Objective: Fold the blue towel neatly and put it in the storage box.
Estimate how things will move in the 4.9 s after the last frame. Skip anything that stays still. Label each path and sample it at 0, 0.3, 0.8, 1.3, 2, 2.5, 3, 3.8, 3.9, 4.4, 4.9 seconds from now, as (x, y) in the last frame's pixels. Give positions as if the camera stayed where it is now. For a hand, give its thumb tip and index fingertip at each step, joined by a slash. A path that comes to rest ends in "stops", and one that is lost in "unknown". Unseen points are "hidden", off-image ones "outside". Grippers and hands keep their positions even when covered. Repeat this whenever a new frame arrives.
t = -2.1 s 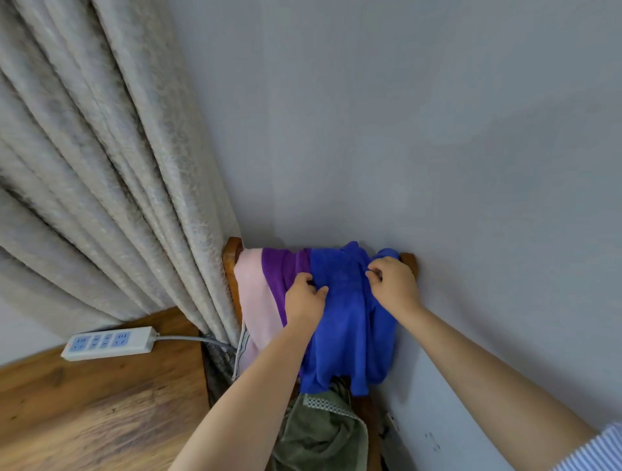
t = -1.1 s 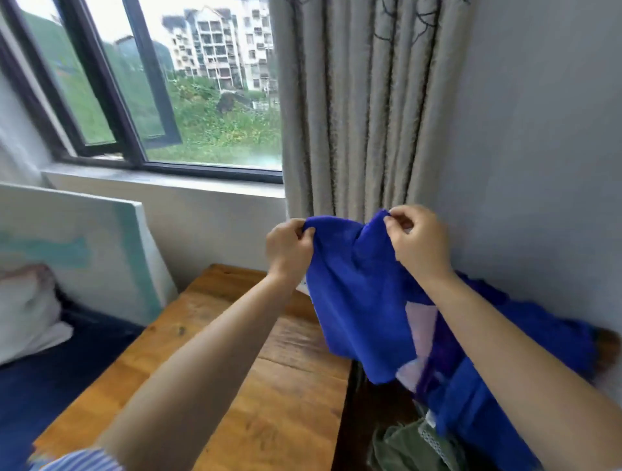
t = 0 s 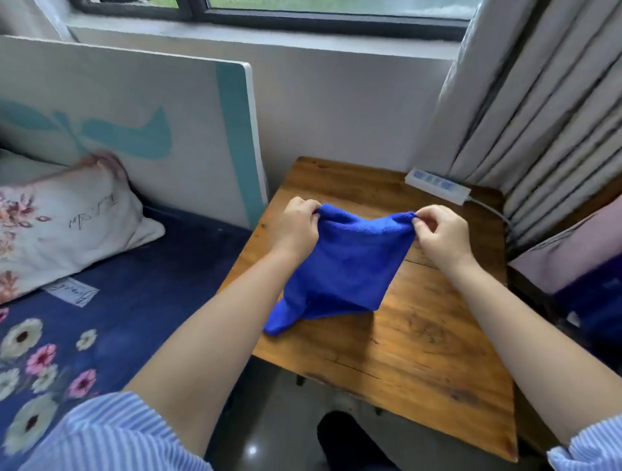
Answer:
blue towel: (345, 264) (343, 286) (342, 294) (348, 293) (351, 187) (372, 156) (356, 242) (347, 279) (347, 279) (353, 277) (353, 277)
left hand: (311, 211)/(317, 209) (335, 297)/(335, 304) (337, 308)/(327, 311) (294, 279)/(298, 281) (301, 97)/(309, 101) (293, 129)/(300, 134) (278, 255)/(274, 258) (276, 276)/(274, 279) (285, 268)/(283, 271) (314, 232)/(316, 231) (310, 227)/(312, 231)
right hand: (417, 221)/(413, 219) (413, 297)/(409, 293) (407, 324)/(409, 326) (428, 323)/(425, 323) (432, 107)/(429, 106) (465, 137)/(458, 136) (428, 304)/(430, 311) (415, 331)/(411, 334) (414, 311)/(410, 315) (413, 255)/(415, 250) (412, 259)/(408, 257)

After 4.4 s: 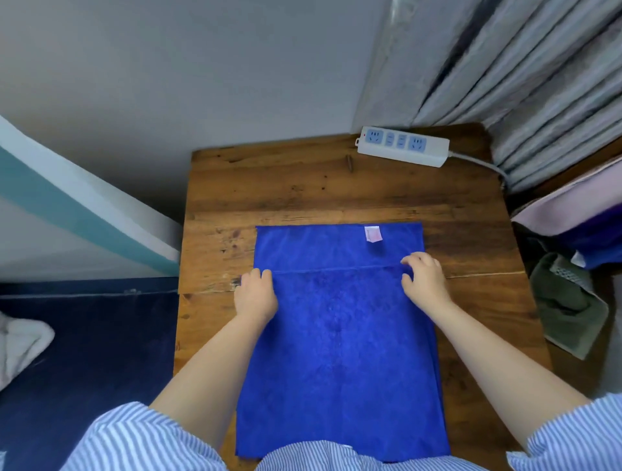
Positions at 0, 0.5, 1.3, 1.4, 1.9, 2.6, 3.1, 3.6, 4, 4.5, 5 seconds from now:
blue towel: (340, 338) (340, 334) (344, 325) (345, 322) (342, 306) (340, 307) (341, 328) (332, 332) (298, 202) (301, 272) (300, 250)
left hand: (262, 289)/(264, 278) (253, 279)/(258, 277) (278, 234)/(283, 237) (273, 229)/(277, 233) (269, 222)/(267, 224) (261, 221)/(258, 225) (232, 239)/(239, 242) (175, 254)/(186, 254) outside outside (25, 194)/(54, 194)
right hand: (405, 273)/(403, 260) (405, 276)/(397, 269) (434, 236)/(428, 230) (433, 232)/(425, 226) (423, 223)/(421, 222) (417, 222)/(415, 222) (437, 235)/(427, 231) (474, 208)/(451, 203) outside outside (532, 127)/(501, 99)

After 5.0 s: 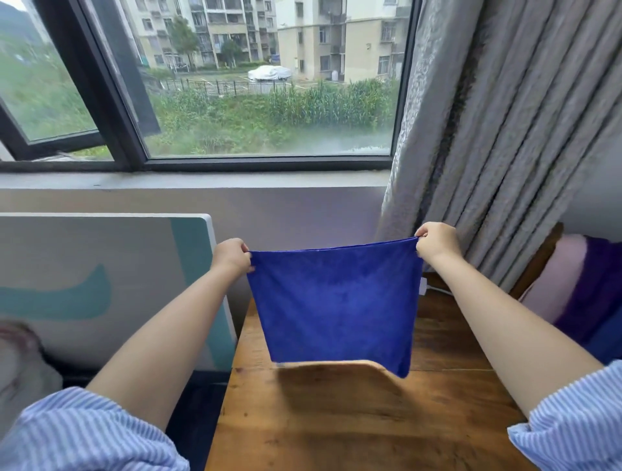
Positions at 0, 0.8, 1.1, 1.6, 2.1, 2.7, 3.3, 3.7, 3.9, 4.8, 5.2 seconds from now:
blue towel: (338, 305) (333, 362) (338, 393) (342, 409) (342, 420) (342, 420) (343, 412) (342, 408) (343, 414) (345, 452) (344, 456)
left hand: (243, 254)/(248, 257) (257, 417)/(261, 419) outside outside (298, 370)/(297, 371) (299, 349)/(295, 335) (282, 342)/(282, 328) (274, 338)/(276, 335) (266, 351)/(269, 347) outside outside
right hand: (425, 243)/(416, 236) (425, 405)/(418, 409) (440, 467)/(431, 468) outside (343, 361)/(338, 346) (354, 342)/(353, 327) (377, 331)/(372, 316) (382, 328)/(379, 330) (391, 336)/(387, 335) outside outside

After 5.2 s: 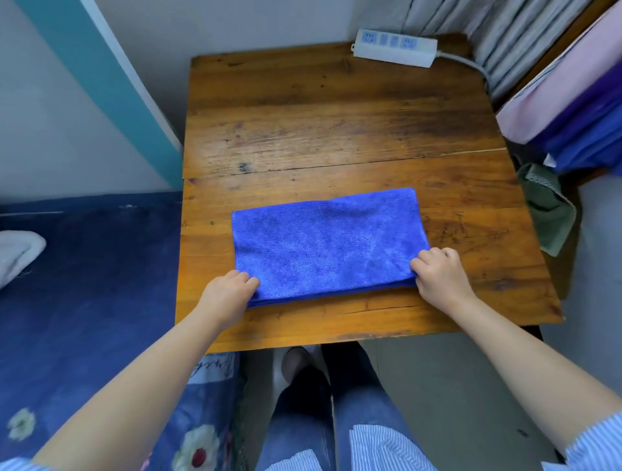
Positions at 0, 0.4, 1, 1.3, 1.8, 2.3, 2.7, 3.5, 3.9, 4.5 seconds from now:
blue towel: (329, 247) (329, 249) (328, 244) (328, 244) (328, 244) (328, 244) (328, 244) (342, 241) (385, 248) (398, 233)
left hand: (241, 290)/(249, 284) (248, 304)/(251, 292) (291, 234)/(279, 208) (284, 239)/(269, 223) (284, 241)/(268, 220) (282, 243)/(268, 215) (308, 269)/(298, 240) (327, 280)/(320, 256) (392, 204)/(395, 184) (405, 157)/(412, 151)
right hand: (437, 287)/(425, 281) (423, 281)/(420, 285) (315, 230)/(312, 205) (338, 226)/(337, 204) (345, 218)/(347, 192) (396, 230)/(413, 210) (409, 276)/(431, 259) (416, 272)/(423, 269) (470, 228)/(464, 217) (474, 195)/(472, 199)

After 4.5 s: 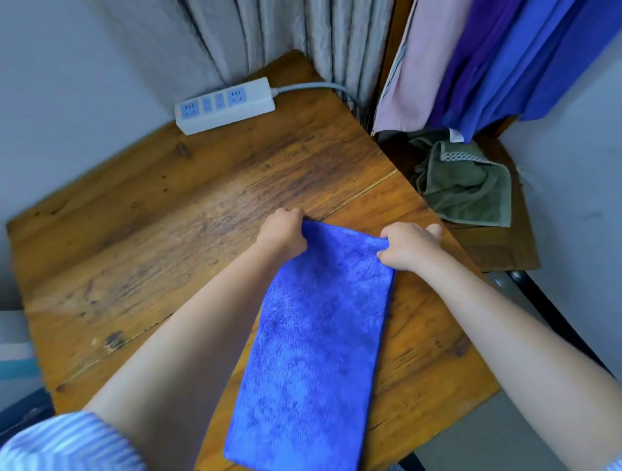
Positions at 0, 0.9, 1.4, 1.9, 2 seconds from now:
blue towel: (316, 345) (287, 447) (292, 435) (286, 437) (286, 437)
left hand: (289, 236)/(298, 217) (205, 399)/(218, 397) (215, 438)/(231, 424) (237, 452)/(219, 407) (247, 433)/(216, 396)
right hand: (384, 245)/(384, 251) (380, 463)/(368, 455) outside (323, 454)/(317, 425) (298, 404)/(289, 369)

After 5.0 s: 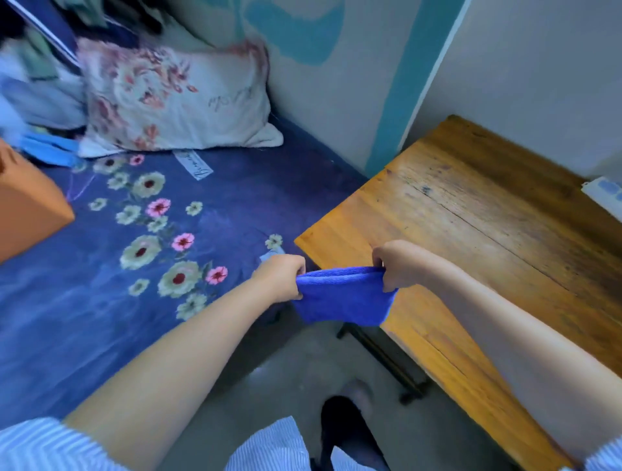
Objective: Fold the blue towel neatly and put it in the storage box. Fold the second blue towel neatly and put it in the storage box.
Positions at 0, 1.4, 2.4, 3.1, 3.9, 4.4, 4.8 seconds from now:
blue towel: (345, 294) outside outside outside outside stops
left hand: (299, 292)/(300, 282) outside outside outside outside outside outside
right hand: (390, 281)/(381, 277) outside outside outside outside outside outside

